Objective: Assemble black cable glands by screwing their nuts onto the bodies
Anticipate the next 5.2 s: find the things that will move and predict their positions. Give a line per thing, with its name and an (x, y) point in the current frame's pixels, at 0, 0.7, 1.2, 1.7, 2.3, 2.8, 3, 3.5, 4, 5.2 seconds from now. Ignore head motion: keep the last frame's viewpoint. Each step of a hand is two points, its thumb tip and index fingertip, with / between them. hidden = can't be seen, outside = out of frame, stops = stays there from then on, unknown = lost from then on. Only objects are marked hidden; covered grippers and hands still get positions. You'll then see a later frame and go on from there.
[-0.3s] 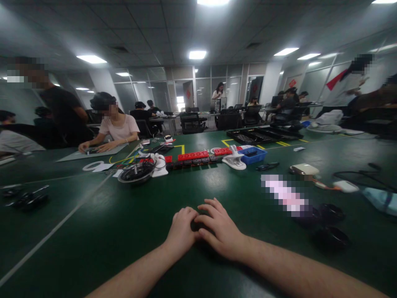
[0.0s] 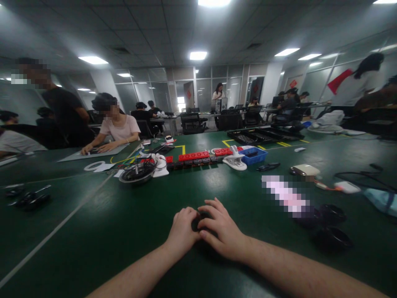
right hand: (202, 234)/(200, 231) (204, 220)/(211, 222) (204, 223)/(203, 215) (204, 224)/(201, 215) (205, 223)/(200, 215) (201, 229)/(196, 222) (200, 234)/(197, 230) (206, 225)/(206, 231) (202, 224)/(207, 216) (203, 226)/(201, 214)

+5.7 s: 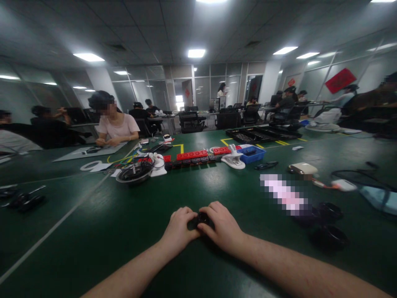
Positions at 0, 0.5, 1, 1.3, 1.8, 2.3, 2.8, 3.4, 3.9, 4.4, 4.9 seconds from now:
left hand: (202, 229)/(200, 223) (202, 229)/(199, 225) (199, 230)/(197, 226) (201, 229)/(198, 226) (205, 231)/(198, 226) (205, 231)/(198, 225) (205, 230)/(196, 226) stops
right hand: (201, 226)/(200, 214) (202, 224)/(196, 214) (199, 232)/(194, 226) (202, 228)/(201, 231) (203, 220)/(208, 222) (203, 220)/(200, 214) (203, 222)/(198, 214) (202, 225)/(197, 213) (203, 225)/(197, 215) (200, 235)/(197, 231) (203, 228)/(206, 231)

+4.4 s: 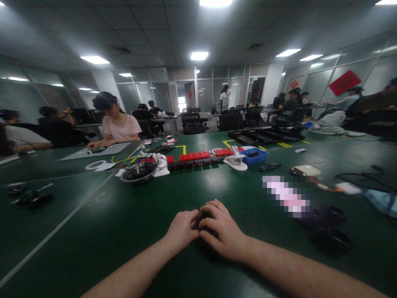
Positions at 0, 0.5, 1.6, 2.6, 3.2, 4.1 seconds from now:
right hand: (203, 234)/(200, 231) (206, 227)/(209, 231) (204, 223)/(203, 214) (205, 224)/(203, 216) (205, 224)/(203, 216) (205, 227)/(197, 227)

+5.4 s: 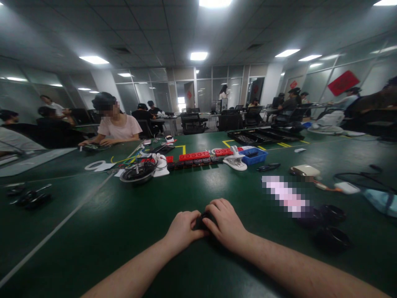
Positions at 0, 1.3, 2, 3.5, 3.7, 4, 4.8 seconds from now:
right hand: (205, 219)/(206, 215) (205, 226)/(202, 218) (205, 226)/(201, 216) (206, 219)/(211, 224) (205, 219)/(213, 222) (206, 221)/(206, 215) (205, 226)/(202, 214)

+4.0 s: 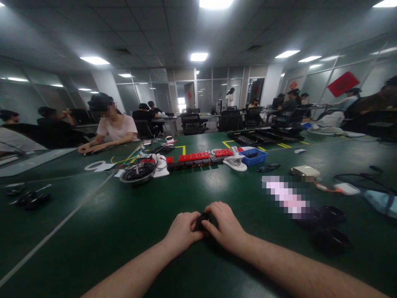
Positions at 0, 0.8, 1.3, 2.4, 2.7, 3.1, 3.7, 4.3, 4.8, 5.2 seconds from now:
right hand: (205, 222)/(206, 216) (204, 227)/(202, 215) (206, 226)/(201, 217) (205, 232)/(196, 226) (205, 234)/(202, 233) (207, 220)/(211, 226) (201, 230)/(206, 218) (205, 228)/(203, 216) (207, 228)/(203, 219) (208, 229)/(202, 219)

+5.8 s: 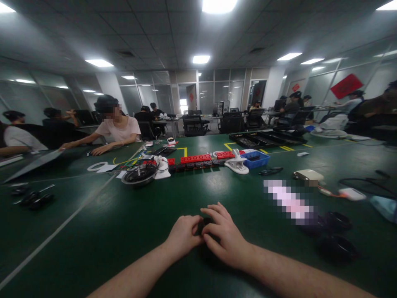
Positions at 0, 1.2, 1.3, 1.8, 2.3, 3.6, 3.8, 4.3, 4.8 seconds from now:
right hand: (208, 237)/(203, 237) (207, 227)/(208, 220) (208, 228)/(204, 221) (210, 229)/(205, 224) (207, 233)/(203, 222) (209, 237)/(198, 232) (209, 236)/(201, 234) (210, 230)/(209, 237) (206, 224)/(216, 230)

